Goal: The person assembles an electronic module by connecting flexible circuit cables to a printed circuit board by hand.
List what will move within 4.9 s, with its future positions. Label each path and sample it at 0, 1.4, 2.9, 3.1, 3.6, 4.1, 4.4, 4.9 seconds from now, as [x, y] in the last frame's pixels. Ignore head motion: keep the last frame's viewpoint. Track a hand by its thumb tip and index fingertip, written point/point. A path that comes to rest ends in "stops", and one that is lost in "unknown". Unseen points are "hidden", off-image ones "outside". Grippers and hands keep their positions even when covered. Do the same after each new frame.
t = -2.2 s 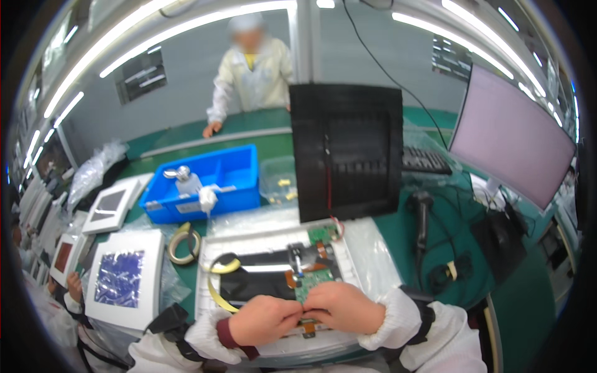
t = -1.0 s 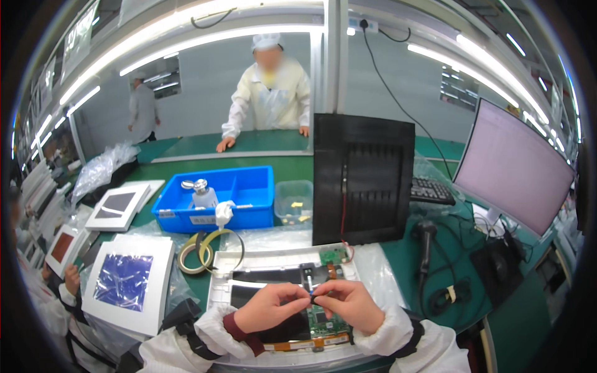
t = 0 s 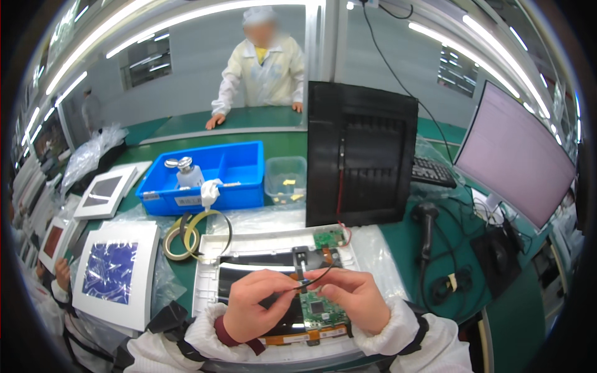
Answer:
short black adhesive strip: [313, 280] [309, 295] [309, 294] [326, 275] [383, 225] [358, 236] [349, 246] [333, 252]
yellow tape backing strip: hidden hidden [304, 296] [306, 279] [279, 168] [285, 183] stops
left hand: [291, 294]/[293, 288] [299, 305]/[301, 301] [298, 300]/[298, 297] [293, 286]/[293, 283] [267, 176]/[267, 178] [282, 180]/[283, 178] [342, 246]/[333, 247] [323, 254]/[319, 254]
right hand: [320, 288]/[311, 282] [320, 293]/[322, 287] [316, 300]/[315, 296] [340, 278]/[337, 278] [390, 230]/[388, 226] [365, 240]/[359, 238] [349, 254]/[349, 250] [334, 267]/[339, 262]

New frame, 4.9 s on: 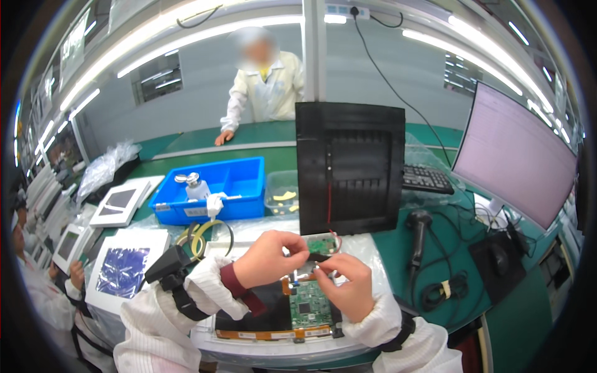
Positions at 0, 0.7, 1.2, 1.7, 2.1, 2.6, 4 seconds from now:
short black adhesive strip: [317, 258] [298, 270] [292, 281] [300, 288] [307, 286] [301, 290] [310, 318]
left hand: [307, 259]/[305, 260] [274, 276]/[273, 273] [268, 283]/[266, 278] [282, 296]/[274, 283] [282, 288]/[279, 283] [279, 297]/[272, 295] [284, 321]/[280, 323]
right hand: [318, 272]/[323, 268] [315, 280]/[321, 275] [316, 288]/[321, 283] [318, 291]/[323, 287] [329, 292]/[334, 288] [328, 289]/[334, 285] [337, 316]/[342, 316]

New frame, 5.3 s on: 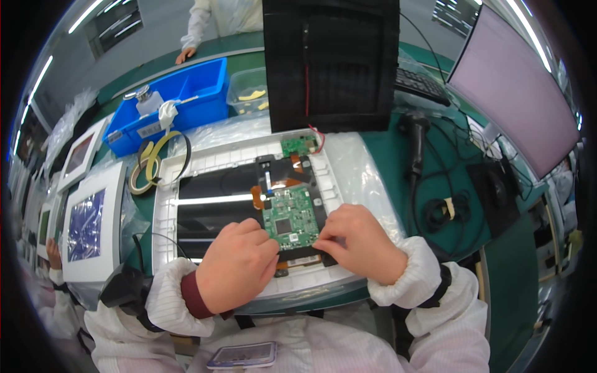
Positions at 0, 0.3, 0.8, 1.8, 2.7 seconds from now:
left hand: [273, 261]/[268, 261] [273, 263]/[267, 262] [275, 262]/[269, 261] [256, 264]/[248, 262] [289, 295]/[294, 254]
right hand: [318, 246]/[326, 243] [319, 249]/[327, 248] [320, 249]/[330, 248] [320, 247]/[329, 249] [308, 293]/[318, 249]

